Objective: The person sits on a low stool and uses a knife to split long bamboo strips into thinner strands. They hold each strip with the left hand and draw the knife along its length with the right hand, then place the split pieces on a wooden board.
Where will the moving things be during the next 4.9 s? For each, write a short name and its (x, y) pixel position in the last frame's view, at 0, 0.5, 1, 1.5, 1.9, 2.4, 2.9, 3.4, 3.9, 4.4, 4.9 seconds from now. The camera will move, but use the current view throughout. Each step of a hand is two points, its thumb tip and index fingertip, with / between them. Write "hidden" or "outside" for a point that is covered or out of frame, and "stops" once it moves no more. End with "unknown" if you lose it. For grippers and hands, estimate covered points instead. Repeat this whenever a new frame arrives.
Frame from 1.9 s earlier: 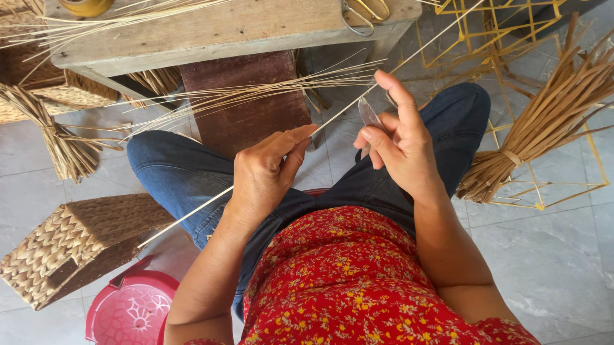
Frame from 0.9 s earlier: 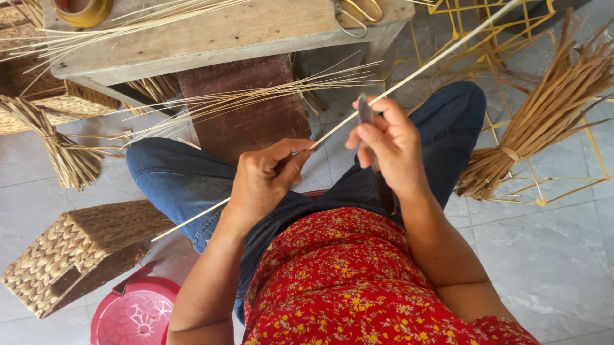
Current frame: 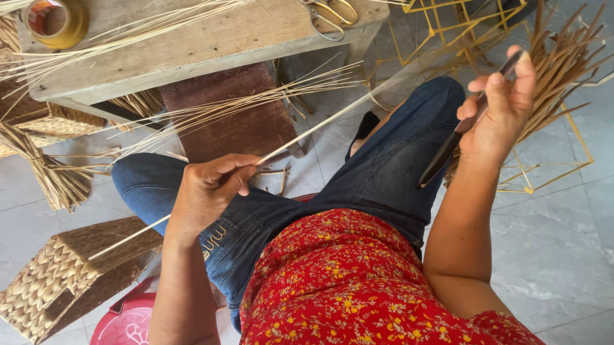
knife with dark handle: (470, 120) (358, 157) (445, 118) (354, 162) (362, 149) (391, 154) (346, 160) (351, 144) (385, 147) (354, 145) (347, 148)
long pale bamboo strip: (297, 140) (308, 135) (286, 149) (296, 132) (304, 138) (296, 140) (306, 136) (301, 137) (294, 139) (309, 134) (300, 137)
left hand: (254, 170)/(259, 159) (272, 166)/(277, 157) (244, 175)/(249, 166) (276, 150)/(280, 150) (286, 156)/(287, 154) (284, 153)/(288, 153) (291, 156)/(290, 150) (288, 155)/(288, 150) stops
right hand: (493, 71)/(507, 52) (341, 127)/(334, 106) (457, 72)/(460, 56) (345, 138)/(338, 108) (349, 116)/(340, 104) (387, 108)/(385, 75) (330, 138)/(325, 121) (338, 133)/(343, 92) (374, 116)/(383, 77) (343, 136)/(343, 99) (338, 141)/(336, 99)

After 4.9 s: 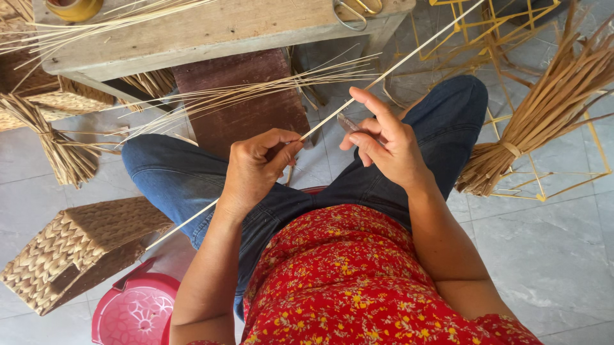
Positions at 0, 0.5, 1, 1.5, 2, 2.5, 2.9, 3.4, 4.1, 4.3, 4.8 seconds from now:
knife with dark handle: (363, 142) (436, 124) (345, 148) (374, 144) (442, 119) (401, 159) (371, 147) (396, 154) (328, 174) (345, 177) (366, 187)
long pale bamboo strip: (315, 128) (311, 128) (337, 127) (335, 120) (317, 138) (313, 124) (353, 106) (326, 97) (294, 89) (285, 86) (273, 69)
left hand: (299, 144)/(301, 140) (295, 145)/(296, 140) (312, 149)/(314, 144) (302, 151)/(306, 148) (274, 163)/(280, 160) (290, 147)/(294, 145) (294, 148)/(299, 145) (287, 140)/(294, 134) (294, 96)/(298, 86) (293, 104)/(298, 96) (283, 82)/(286, 67)
right hand: (353, 135)/(355, 92) (448, 80)/(467, 52) (337, 142)/(331, 117) (362, 113)/(362, 95) (451, 76)/(450, 68) (385, 118)/(384, 85) (354, 120)/(352, 100) (383, 114)/(379, 85) (316, 164)/(303, 162) (327, 164)/(313, 154) (351, 178)/(342, 142)

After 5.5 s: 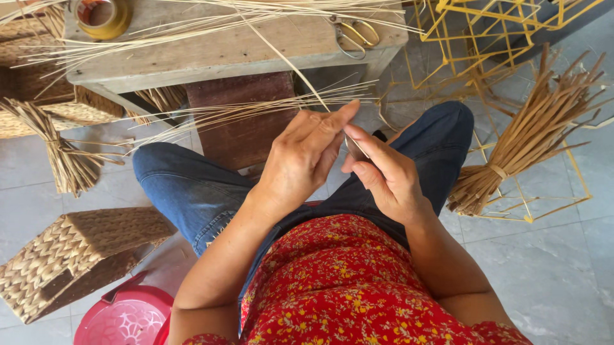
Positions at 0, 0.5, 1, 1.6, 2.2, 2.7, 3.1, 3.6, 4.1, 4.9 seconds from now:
knife with dark handle: (363, 158) (378, 191) (370, 190) (369, 188) (370, 190) (376, 182) (368, 179) (369, 177) (362, 164) (339, 180)
long pale bamboo strip: (297, 72) (272, 92) (268, 93) (266, 93) (267, 89) (262, 107) (282, 57) (264, 107) (395, 62) hidden
left hand: (338, 142)/(350, 106) (340, 142)/(366, 106) (344, 148)/(364, 111) (350, 149)/(366, 110) (351, 145)/(366, 111) (349, 141)/(357, 115) (351, 133)/(363, 95) (402, 93)/(405, 80) (422, 24)/outside unknown
right hand: (357, 166)/(358, 126) (393, 165)/(375, 129) (382, 163)/(371, 128) (380, 163)/(371, 128) (382, 163)/(373, 127) (382, 153)/(372, 122) (370, 137)/(358, 113) (361, 118)/(347, 112) (348, 111)/(331, 96) (315, 136)/(301, 127)

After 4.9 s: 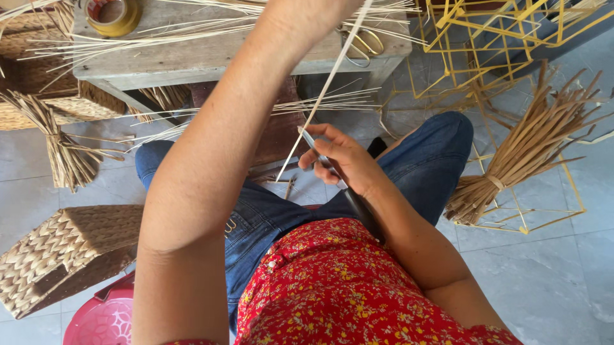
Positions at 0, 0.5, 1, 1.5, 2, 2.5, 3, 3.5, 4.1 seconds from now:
knife with dark handle: (342, 184) (343, 192) (355, 188) (350, 189) (345, 188) (336, 181) (338, 184) (333, 177) (331, 178)
right hand: (320, 139)/(306, 131) (319, 162)/(309, 156) (334, 156)/(326, 153) (328, 155)/(322, 153) (326, 152)/(317, 154) (316, 154)/(305, 159) (319, 151)/(308, 159) (316, 152)/(305, 159) (313, 154)/(303, 161)

